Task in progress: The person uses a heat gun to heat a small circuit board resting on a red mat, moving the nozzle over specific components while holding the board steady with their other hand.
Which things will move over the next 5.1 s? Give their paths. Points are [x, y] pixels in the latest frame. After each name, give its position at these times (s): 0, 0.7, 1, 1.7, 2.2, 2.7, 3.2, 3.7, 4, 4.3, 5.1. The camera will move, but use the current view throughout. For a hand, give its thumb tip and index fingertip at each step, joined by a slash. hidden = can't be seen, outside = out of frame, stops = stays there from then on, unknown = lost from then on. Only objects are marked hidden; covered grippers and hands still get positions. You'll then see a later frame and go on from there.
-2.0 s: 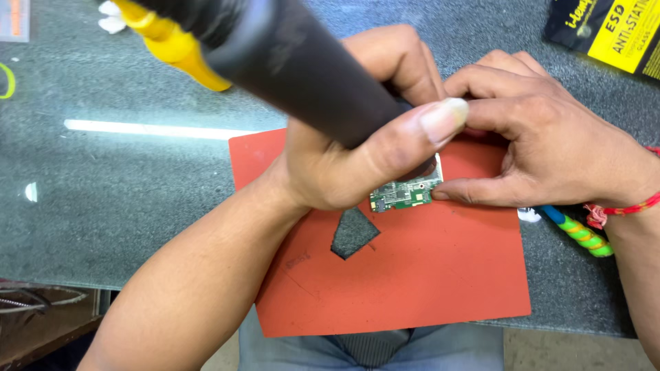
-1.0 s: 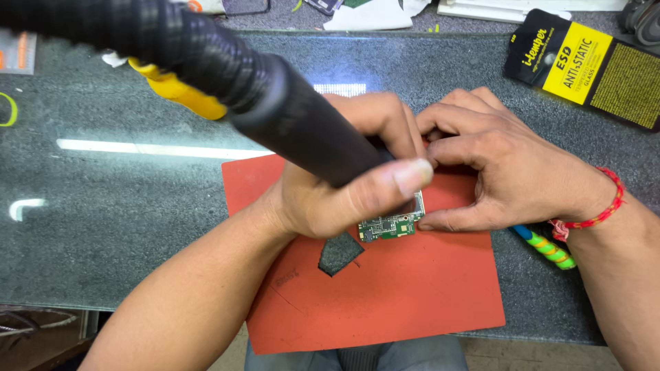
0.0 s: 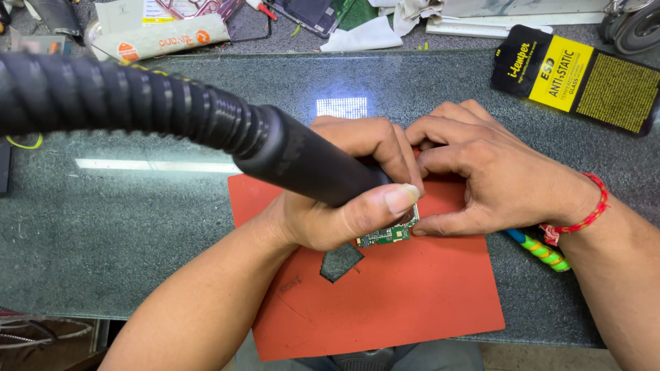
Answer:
black heat gun with hose: [318, 167] [312, 169] [292, 159] [308, 170] [300, 152] [298, 154] [297, 153] [305, 172] [291, 157] [302, 154] [340, 195]
small green circuit board: [389, 225] [388, 224] [388, 223] [388, 226] [379, 216] [381, 217] [382, 217] [385, 225] [382, 223] [387, 224] [404, 222]
left hand: [405, 193]/[391, 190] [407, 191]/[391, 186] [400, 177]/[386, 181] [402, 187]/[391, 182] [393, 171]/[383, 175] [396, 176]/[381, 180] [398, 174]/[378, 180] [403, 187]/[385, 186] [397, 178]/[383, 179] [402, 178]/[387, 186] [360, 205]/[378, 178]
right hand: [423, 233]/[405, 184] [422, 232]/[409, 183] [427, 240]/[415, 190] [423, 234]/[411, 185] [417, 223]/[406, 178] [418, 222]/[407, 177] [419, 224]/[407, 176] [422, 235]/[406, 185] [423, 234]/[409, 185] [423, 238]/[408, 187] [441, 237]/[436, 199]

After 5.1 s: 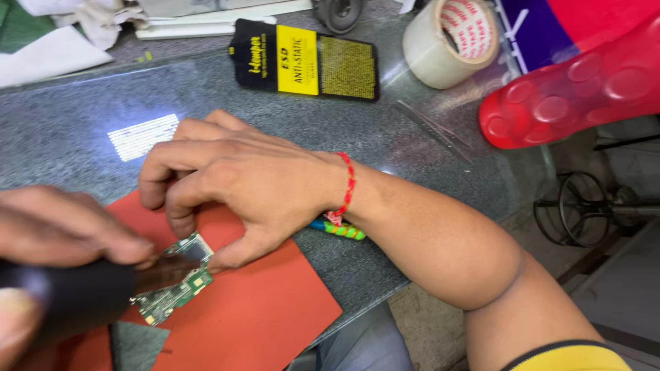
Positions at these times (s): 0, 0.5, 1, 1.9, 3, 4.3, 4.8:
black heat gun with hose: [62, 297] outside outside outside outside outside outside
small green circuit board: [173, 279] [197, 282] [224, 252] [193, 296] [191, 289] stops
left hand: [100, 293]/[124, 243] [62, 262]/[74, 280] [31, 298]/[53, 272] [73, 313]/[78, 300] [89, 279]/[64, 302] [70, 260]/[50, 283] [87, 257]/[65, 281]
right hand: [225, 270]/[200, 235] [241, 260]/[209, 211] [220, 179]/[191, 170] [227, 275]/[185, 242] [223, 270]/[189, 232] [228, 264]/[179, 214] [220, 272]/[156, 214]

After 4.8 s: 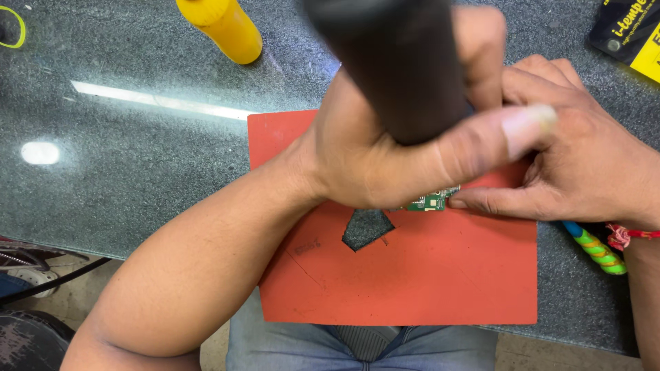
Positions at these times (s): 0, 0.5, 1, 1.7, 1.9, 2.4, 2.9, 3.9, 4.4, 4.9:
black heat gun with hose: [404, 72] [420, 76] [415, 76] [373, 79] [355, 73] [395, 80] [403, 76] [379, 68] [391, 64] [412, 66]
left hand: [510, 115]/[445, 127] [535, 126]/[443, 134] [532, 127]/[448, 131] [517, 149]/[451, 155] [496, 142]/[446, 142] [519, 158]/[450, 163] [523, 138]/[446, 150] [515, 107]/[451, 119] [504, 128]/[457, 128] [516, 129]/[450, 133]
right hand: [466, 204]/[456, 117] [470, 199]/[464, 131] [467, 200]/[457, 119] [462, 200]/[462, 141] [458, 201]/[463, 146] [467, 199]/[468, 146] [468, 197]/[466, 140] [471, 198]/[462, 111] [472, 199]/[458, 113] [472, 199]/[463, 129]

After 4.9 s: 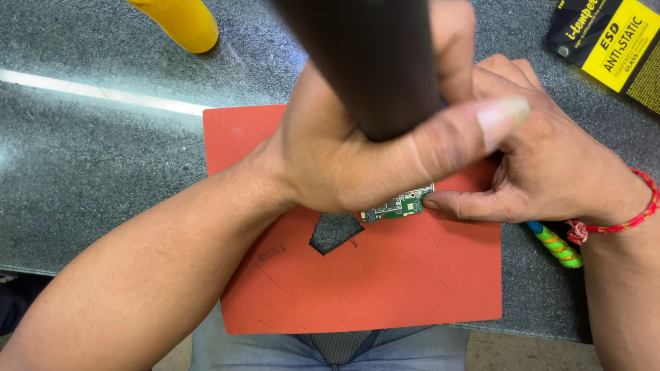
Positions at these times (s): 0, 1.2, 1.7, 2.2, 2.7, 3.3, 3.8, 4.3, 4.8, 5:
black heat gun with hose: [376, 67] [408, 74] [391, 78] [386, 66] [392, 64] [383, 29] [408, 45] [327, 44] [332, 64] [314, 54]
small green circuit board: [398, 203] hidden hidden [401, 201] [399, 201] [407, 182] [406, 192] [398, 179] stops
left hand: [478, 131]/[416, 135] [476, 147]/[419, 141] [474, 140]/[419, 135] [471, 118]/[404, 127] [475, 124]/[407, 136] [466, 100]/[435, 105] [493, 107]/[447, 109] [473, 126]/[418, 136] [467, 123]/[421, 132] [469, 116]/[424, 119]
right hand: [440, 202]/[430, 133] [451, 200]/[434, 139] [445, 194]/[432, 138] [439, 199]/[431, 125] [441, 200]/[427, 114] [433, 185]/[410, 156] [436, 190]/[428, 136] [432, 195]/[436, 140] [434, 195]/[432, 141] [432, 196]/[430, 138]

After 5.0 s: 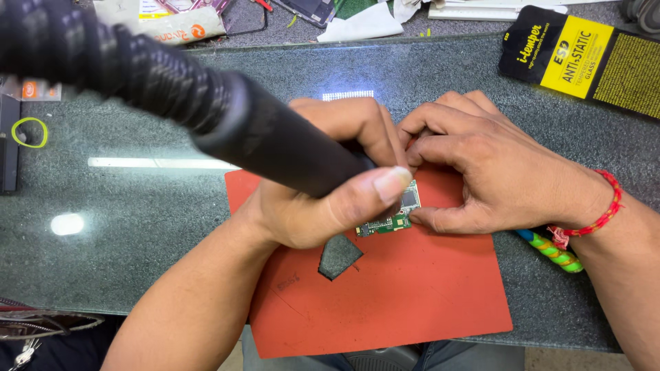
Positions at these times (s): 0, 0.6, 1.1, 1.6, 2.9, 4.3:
black heat gun with hose: [289, 147] [312, 160] [303, 166] [297, 164] [301, 364] [299, 318]
small green circuit board: [390, 210] [392, 224] [398, 225] [390, 216] [412, 239] [405, 232]
left hand: [398, 175]/[378, 175] [408, 190]/[384, 189] [407, 203]/[385, 195] [385, 182]/[384, 176] outside/[356, 283] [332, 313]/[352, 250]
right hand: [420, 223]/[411, 174] [428, 235]/[412, 181] [423, 233]/[407, 183] [430, 231]/[418, 183] [455, 252]/[448, 220] [445, 243]/[438, 212]

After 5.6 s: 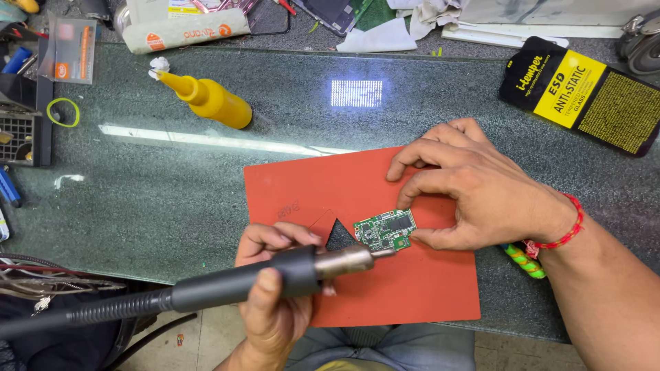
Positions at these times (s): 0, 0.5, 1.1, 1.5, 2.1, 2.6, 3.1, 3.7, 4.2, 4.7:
black heat gun with hose: [263, 279] [264, 289] [286, 280] [291, 284] [288, 288] [295, 289] [279, 292] [295, 291] [309, 309] [297, 300]
left hand: [253, 279]/[277, 239] [295, 284]/[303, 244] [325, 265]/[321, 240] [338, 276]/[329, 246] [324, 268]/[316, 239] [338, 271]/[326, 242] [330, 283]/[322, 247] [327, 269]/[317, 239] [353, 288]/[334, 254] [333, 279]/[322, 251]

